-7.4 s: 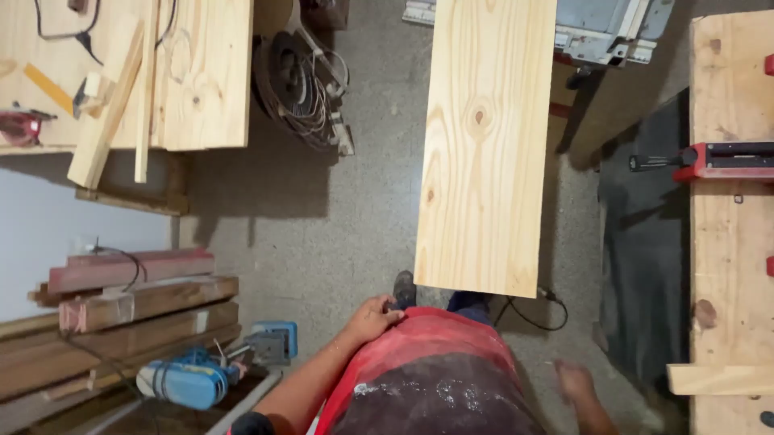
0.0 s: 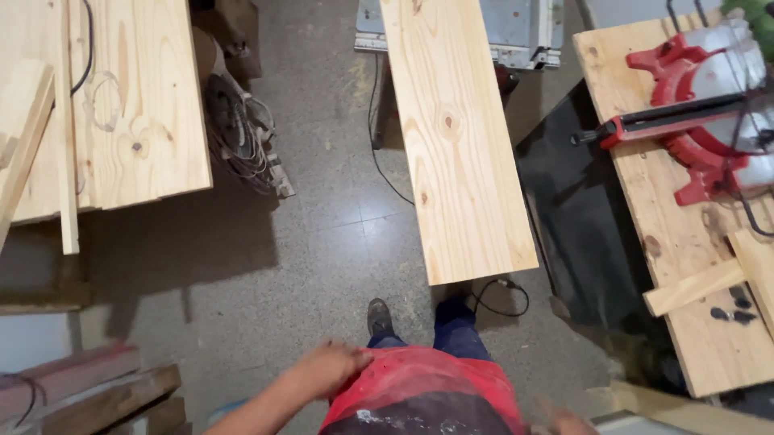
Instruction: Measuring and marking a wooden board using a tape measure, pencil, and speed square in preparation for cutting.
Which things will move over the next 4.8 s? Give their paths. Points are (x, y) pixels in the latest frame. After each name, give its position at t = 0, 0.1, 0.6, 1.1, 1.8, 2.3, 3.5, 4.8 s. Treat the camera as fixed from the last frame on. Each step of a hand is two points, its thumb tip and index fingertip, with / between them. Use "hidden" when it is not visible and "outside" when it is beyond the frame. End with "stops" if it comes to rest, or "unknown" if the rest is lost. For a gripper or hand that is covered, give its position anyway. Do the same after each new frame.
long wide pine board: (452, 127) (452, 127) (461, 115) (458, 108) (457, 102) (461, 121) (461, 132) (449, 82)
left hand: (356, 374)/(365, 366) (378, 339)/(393, 327) (440, 272)/(411, 263) (428, 279)/(418, 262) (436, 287)/(435, 278) (434, 289)/(435, 281) (426, 289)/(430, 287) (424, 288)/(427, 289)
right hand: (533, 428)/(536, 394) (531, 378)/(535, 356) (541, 270)/(534, 264) (529, 271)/(523, 267) (536, 267)/(529, 263) (541, 268)/(534, 263) (534, 270)/(531, 269) (528, 268)/(521, 273)

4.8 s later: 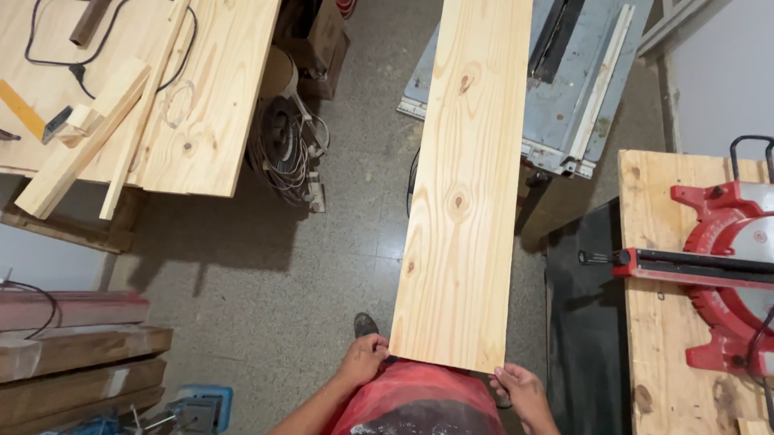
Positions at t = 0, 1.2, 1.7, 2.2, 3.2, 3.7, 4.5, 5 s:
long wide pine board: (468, 163) (468, 150) (497, 145) (497, 145) (492, 90) (478, 80) (471, 81) (466, 56)
left hand: (386, 349)/(389, 351) (391, 357)/(392, 359) (315, 305)/(310, 305) (300, 225)/(306, 228) outside/(388, 15) outside outside outside
right hand: (498, 367)/(490, 369) (515, 365)/(499, 375) unknown

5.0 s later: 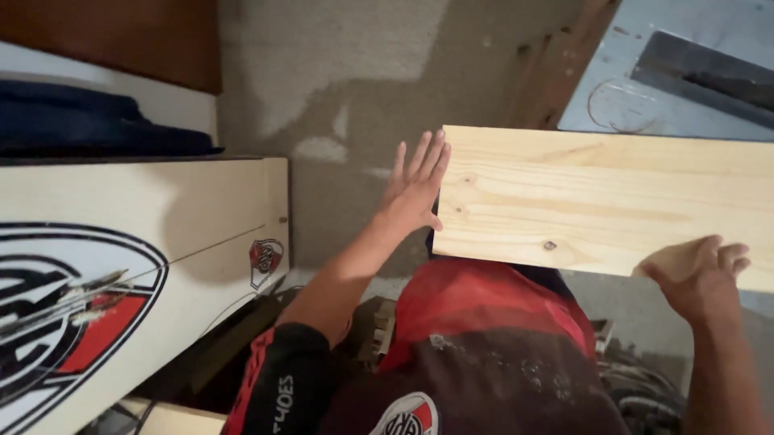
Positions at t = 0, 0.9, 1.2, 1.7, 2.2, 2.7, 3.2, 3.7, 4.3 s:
long wide pine board: (629, 205) (613, 205) (610, 206) (636, 206) (654, 203) outside outside outside outside
left hand: (439, 231)/(447, 146) (456, 265)/(477, 224) (456, 264)/(472, 237) (457, 219)/(469, 180) (497, 264)/(527, 226) (520, 267)/(545, 256) (536, 268)/(546, 255) (547, 269)/(548, 240) (542, 253)/(535, 243)
right hand: (643, 267)/(720, 241) (625, 270)/(722, 238) (624, 272)/(720, 239) (626, 272)/(722, 238) (628, 271)/(723, 238) (622, 277)/(720, 240) (660, 292)/(720, 254) outside outside

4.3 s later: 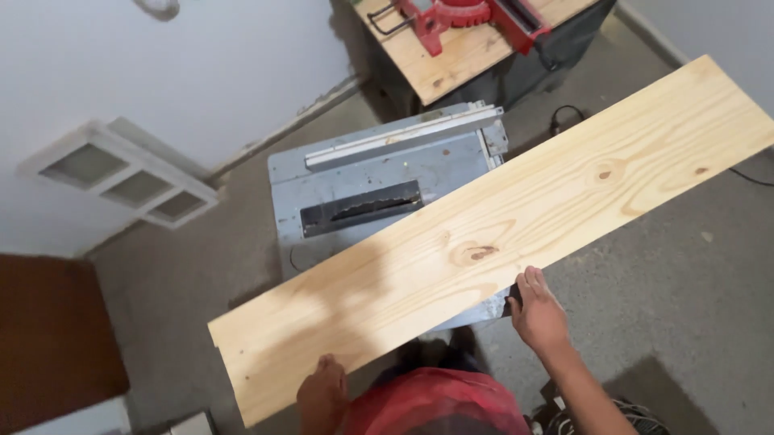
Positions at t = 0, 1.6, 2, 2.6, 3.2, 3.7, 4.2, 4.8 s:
right hand: (512, 300)/(519, 278) outside outside outside outside outside outside outside

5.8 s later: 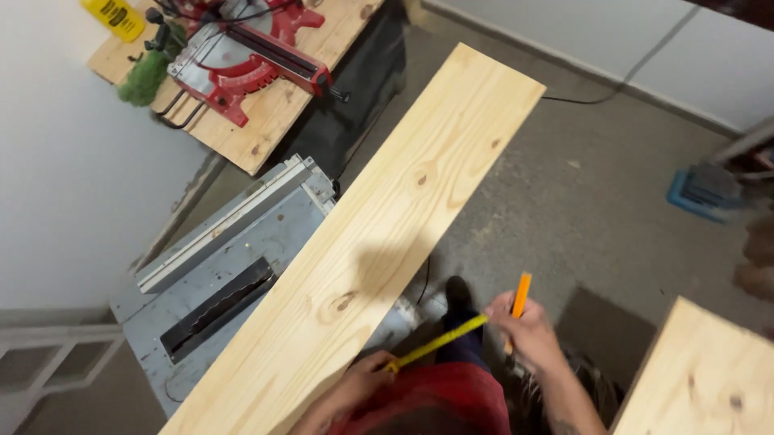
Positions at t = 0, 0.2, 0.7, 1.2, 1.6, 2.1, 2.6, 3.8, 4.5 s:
yellow tape measure: (389, 366) (398, 332) (397, 290) (408, 292) (491, 267) (469, 217) (503, 238) (493, 246) (466, 176)
orange carpenter pencil: (519, 304) (563, 202) (571, 66) (554, 59) (438, 147) (500, 163) (503, 161) (513, 171) (539, 206)
left hand: (394, 376)/(401, 371) (396, 344)/(401, 332) (394, 292)/(401, 293) (408, 290)/(416, 300) (474, 248)/(483, 249) (450, 204)/(462, 203) (477, 222)/(493, 226) (476, 222)/(486, 231) (475, 162)/(476, 167)
right hand: (488, 309)/(497, 311) (535, 206)/(533, 207) (549, 72)/(556, 81) (533, 69)/(538, 68) (433, 171)/(438, 168) (485, 172)/(486, 184) (487, 169)/(496, 175) (498, 175)/(493, 188) (524, 214)/(522, 221)

